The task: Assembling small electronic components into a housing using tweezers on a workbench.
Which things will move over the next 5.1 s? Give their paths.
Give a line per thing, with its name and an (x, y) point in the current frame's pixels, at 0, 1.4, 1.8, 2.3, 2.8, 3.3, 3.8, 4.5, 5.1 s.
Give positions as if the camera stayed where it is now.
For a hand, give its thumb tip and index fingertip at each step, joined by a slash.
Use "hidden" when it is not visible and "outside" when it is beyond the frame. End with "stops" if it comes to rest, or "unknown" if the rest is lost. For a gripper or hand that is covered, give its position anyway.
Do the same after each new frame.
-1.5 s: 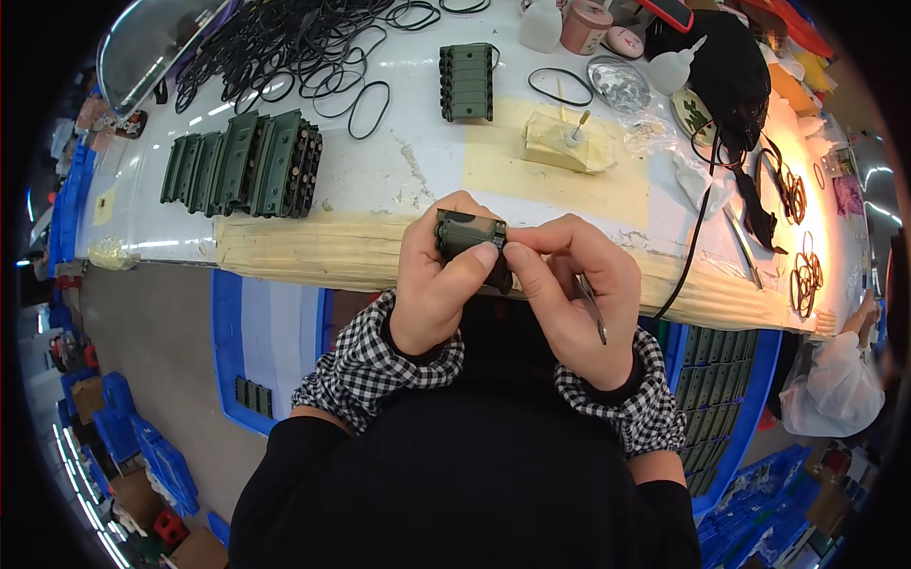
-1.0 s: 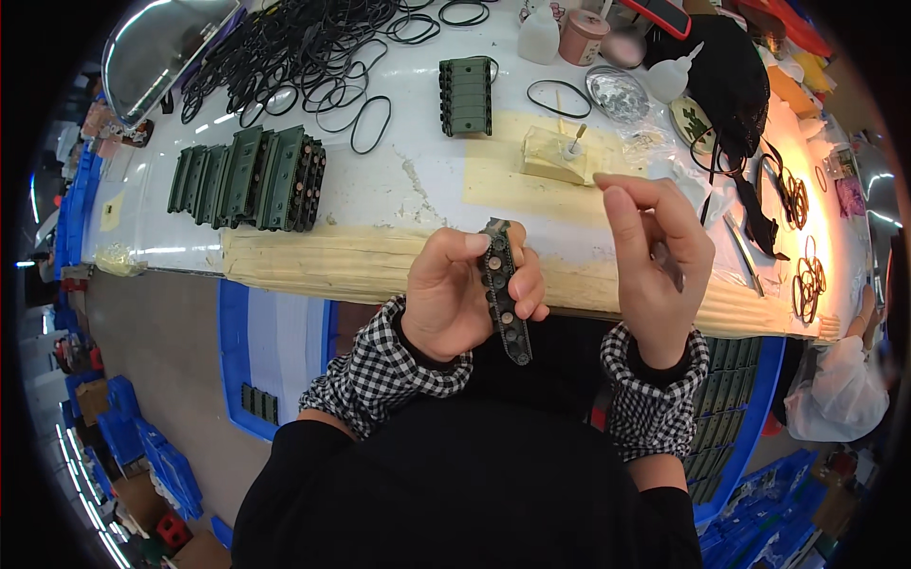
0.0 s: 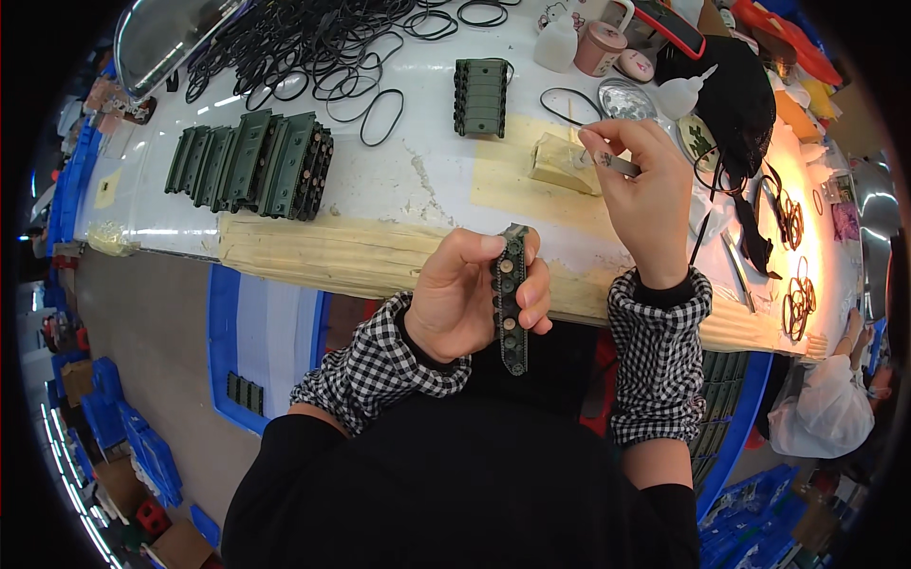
green toy tank chassis: (512, 299) (514, 305) (513, 290) (515, 276) (518, 287) (500, 250) (503, 241) (502, 243) (498, 266)
metal tweezers: (618, 165) (661, 271) (697, 226) (681, 247) (661, 247) (623, 187) (663, 276) (681, 268) (656, 232)
thin glue applicator needle: (585, 152) (559, 232) (619, 170) (582, 195) (565, 211) (592, 153) (570, 221) (575, 213) (587, 147)
left hand: (485, 231)/(522, 257) (485, 240)/(531, 261) (489, 227)/(521, 250) (495, 210)/(526, 237) (492, 221)/(532, 245) (508, 227)/(513, 229) (527, 260)/(507, 231) (527, 261)/(504, 228) (474, 206)/(498, 227)
right hand: (593, 143)/(599, 137) (599, 208)/(589, 212) (651, 155)/(638, 163) (628, 171)/(617, 175) (600, 184)/(588, 190) (607, 137)/(618, 139) (596, 204)/(594, 204) (617, 191)/(611, 194) (640, 160)/(625, 141)

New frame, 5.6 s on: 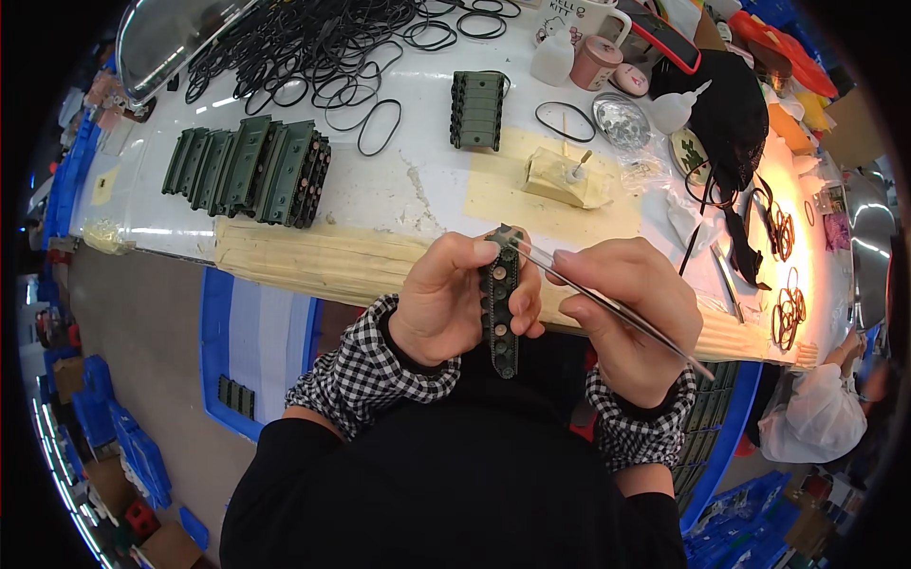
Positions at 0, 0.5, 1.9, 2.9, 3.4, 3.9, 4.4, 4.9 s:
green toy tank chassis: (501, 299) (517, 335) (515, 341) (495, 292) (484, 280) (470, 288) (538, 285) (503, 314)
metal tweezers: (609, 306) (666, 285) (652, 304) (581, 312) (662, 307) (723, 303) (767, 300) (677, 290)
black rubber track loop: hidden hidden hidden hidden hidden hidden (703, 276) (585, 281)
left hand: (482, 238)/(520, 260) (515, 276)/(552, 307) (515, 295)/(544, 325) (519, 308)/(505, 282) (499, 284)/(491, 262) (478, 287)/(475, 268) (530, 259)/(536, 262) (473, 265)/(562, 252)
right hand: (559, 300)/(562, 261) (593, 310)/(599, 279) (580, 322)/(585, 300) (530, 311)/(549, 293) (805, 281)/(799, 267) (787, 230)/(790, 233) (726, 272)/(711, 267) (626, 279)/(603, 273)

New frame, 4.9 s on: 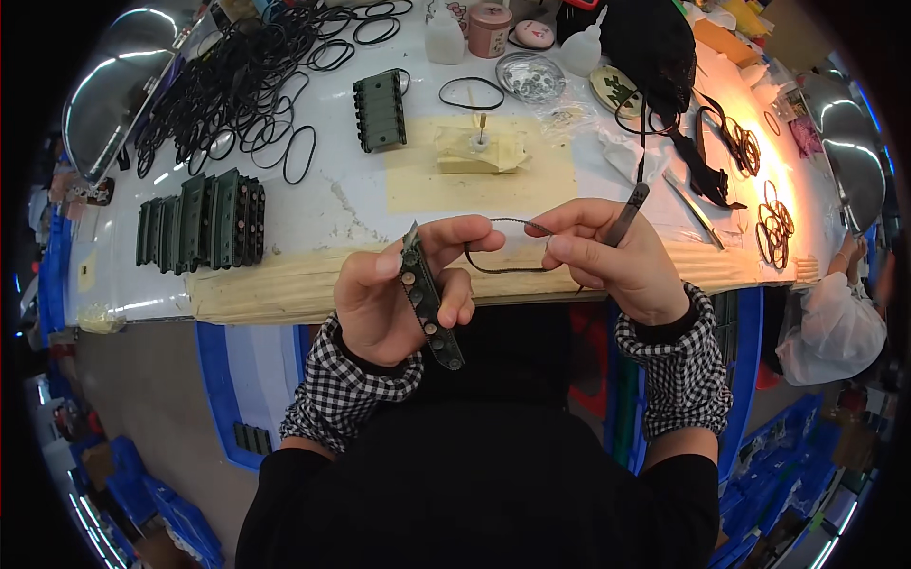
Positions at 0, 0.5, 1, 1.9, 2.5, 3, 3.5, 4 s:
green toy tank chassis: (428, 299) (417, 306) (419, 307) (418, 307) (446, 310) (450, 296) (422, 259) (421, 257)
metal tweezers: (619, 228) (614, 226) (620, 225) (621, 224) (622, 239) (635, 238) (637, 239) (623, 242)
black rubber track loop: (510, 245) (505, 254) (512, 258) (521, 263) (533, 269) (542, 240) (564, 220) (548, 229)
left hand: (379, 259)/(481, 222) (356, 261)/(472, 223) (364, 269)/(473, 225) (362, 264)/(478, 223) (408, 262)/(501, 246) (413, 246)/(480, 242) (443, 259)/(440, 242) (442, 263)/(429, 232)
right hand: (556, 231)/(535, 232) (554, 232)/(532, 244) (559, 227)/(529, 243) (563, 221)/(542, 246) (575, 240)/(563, 254) (595, 216)/(575, 219) (601, 218)/(576, 215) (586, 225)/(563, 222)

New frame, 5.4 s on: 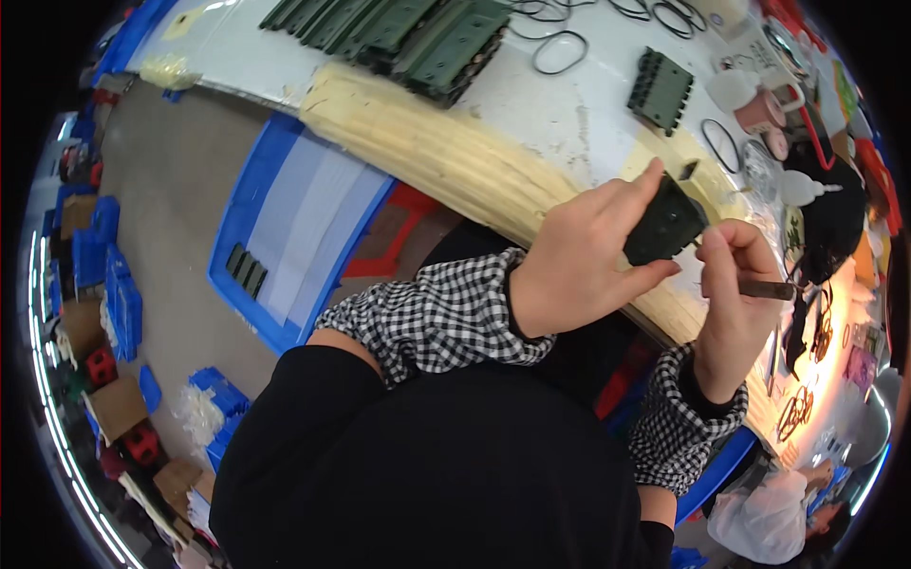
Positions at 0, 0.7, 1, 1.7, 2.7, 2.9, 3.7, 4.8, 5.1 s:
green toy tank chassis: (663, 223) (646, 207) (642, 219) (645, 253) (656, 235) (653, 244) (648, 296) stops
metal tweezers: (754, 289) (718, 279) (716, 284) (759, 316) (717, 298) (716, 297) (734, 318) (730, 333) (718, 347)
black rubber track loop: hidden (702, 202) (700, 197) (697, 235) (706, 231) (707, 227) (690, 294) (675, 289) (676, 292)
left hand: (663, 270)/(659, 159) (654, 250)/(631, 149) (651, 251)/(634, 162) (652, 274)/(650, 197) (654, 274)/(661, 177) (654, 282)/(654, 188) (666, 260)/(671, 252) (670, 257)/(677, 264) (680, 258)/(680, 261)
right hand: (707, 233)/(710, 228) (672, 229)/(680, 230) (671, 231)/(683, 232) (718, 234)/(743, 229) (687, 236)/(690, 237) (686, 236)/(689, 239) (699, 263)/(705, 246) (699, 271)/(706, 258) (699, 273)/(706, 258)

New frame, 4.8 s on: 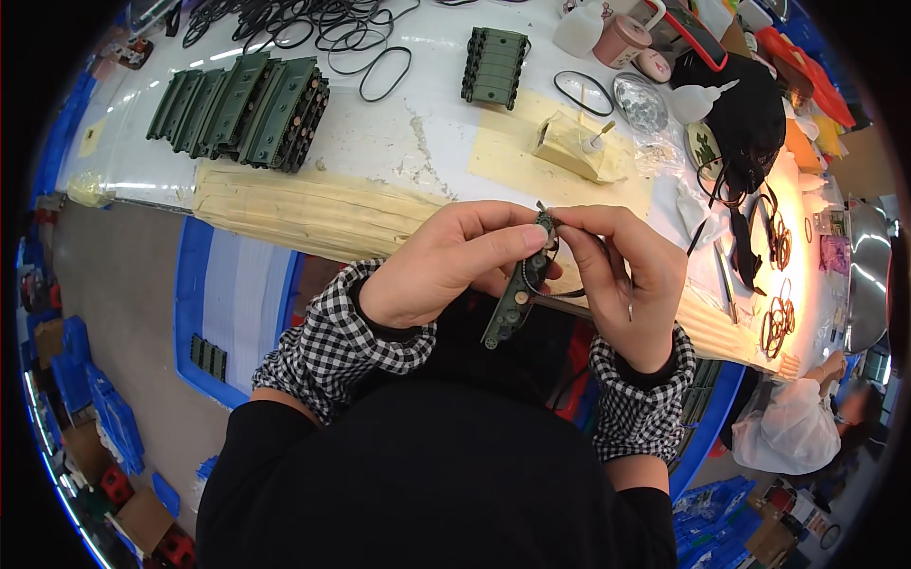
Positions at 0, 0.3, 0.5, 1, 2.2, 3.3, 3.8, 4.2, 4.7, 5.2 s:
green toy tank chassis: (522, 279) (523, 277) (522, 278) (515, 294) (521, 305) (511, 300) (508, 309) (510, 297) (528, 248) (526, 252)
metal tweezers: (628, 284) (616, 305) (618, 305) (634, 305) (627, 312) (627, 311) (614, 332) (612, 320) (567, 353) (540, 355)
black rubber track loop: (549, 260) (550, 263) (552, 265) (551, 283) (553, 292) (551, 292) (546, 298) (547, 291) (568, 229) (555, 230)
left hand: (530, 230)/(553, 233) (540, 228)/(555, 229) (539, 235)/(552, 229) (542, 266)/(553, 241) (539, 268)/(558, 256) (540, 279)/(555, 252) (541, 281)/(559, 255) (539, 262)/(555, 247) (526, 225)/(530, 189) (524, 218)/(535, 195)
right hand: (568, 233)/(568, 216) (568, 235)/(566, 217) (565, 240)/(565, 220) (572, 247)/(571, 230) (571, 254)/(575, 247) (570, 255)/(574, 248) (566, 263)/(574, 258) (569, 256)/(569, 241) (532, 279)/(552, 267) (521, 279)/(532, 279)

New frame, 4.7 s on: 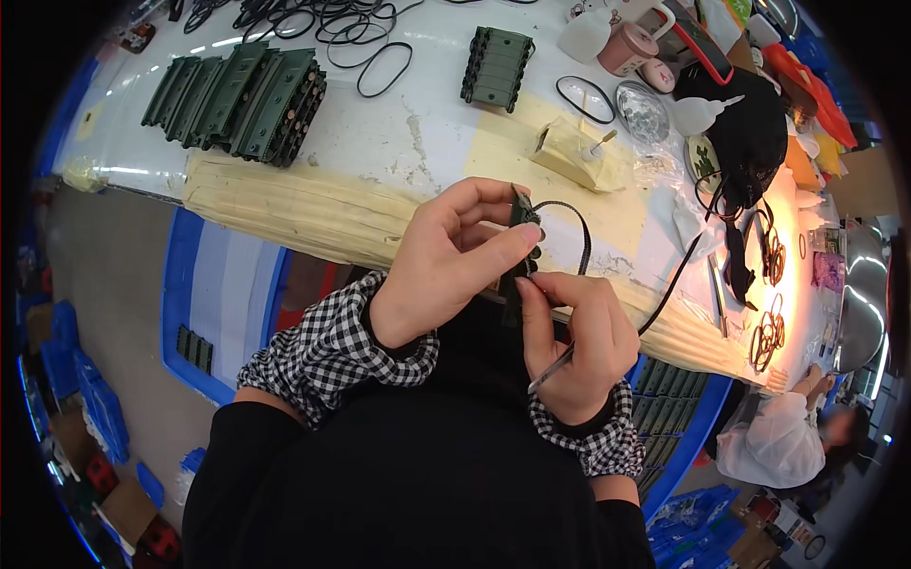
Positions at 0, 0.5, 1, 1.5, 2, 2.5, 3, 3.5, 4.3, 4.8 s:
green toy tank chassis: (521, 256) (518, 260) (506, 300) (503, 300) (509, 302) (507, 297) (510, 297) (511, 290) (516, 285) (505, 249)
metal tweezers: (555, 364) (529, 365) (617, 306) (606, 313) (604, 306) (599, 313) (606, 326) (588, 331) (579, 328) (555, 363)
black rubber track loop: (562, 239) (549, 239) (536, 300) (533, 298) (532, 302) (531, 297) (537, 302) (534, 298) (536, 285) (526, 253)
left hand: (520, 233)/(525, 195) (519, 225)/(530, 202) (522, 272)/(547, 247) (523, 269)/(544, 247) (527, 276)/(547, 245) (526, 266)/(544, 241) (531, 266)/(547, 239) (532, 254)/(548, 233) (530, 254)/(543, 219) (512, 211)/(517, 189)
right hand: (523, 288)/(545, 277) (512, 287)/(523, 288) (559, 253)/(558, 232) (557, 251)/(558, 239) (559, 243)/(561, 237) (554, 247)/(556, 240) (559, 259)/(560, 244) (556, 254)/(560, 236) (554, 257)/(553, 238) (527, 305)/(536, 291)

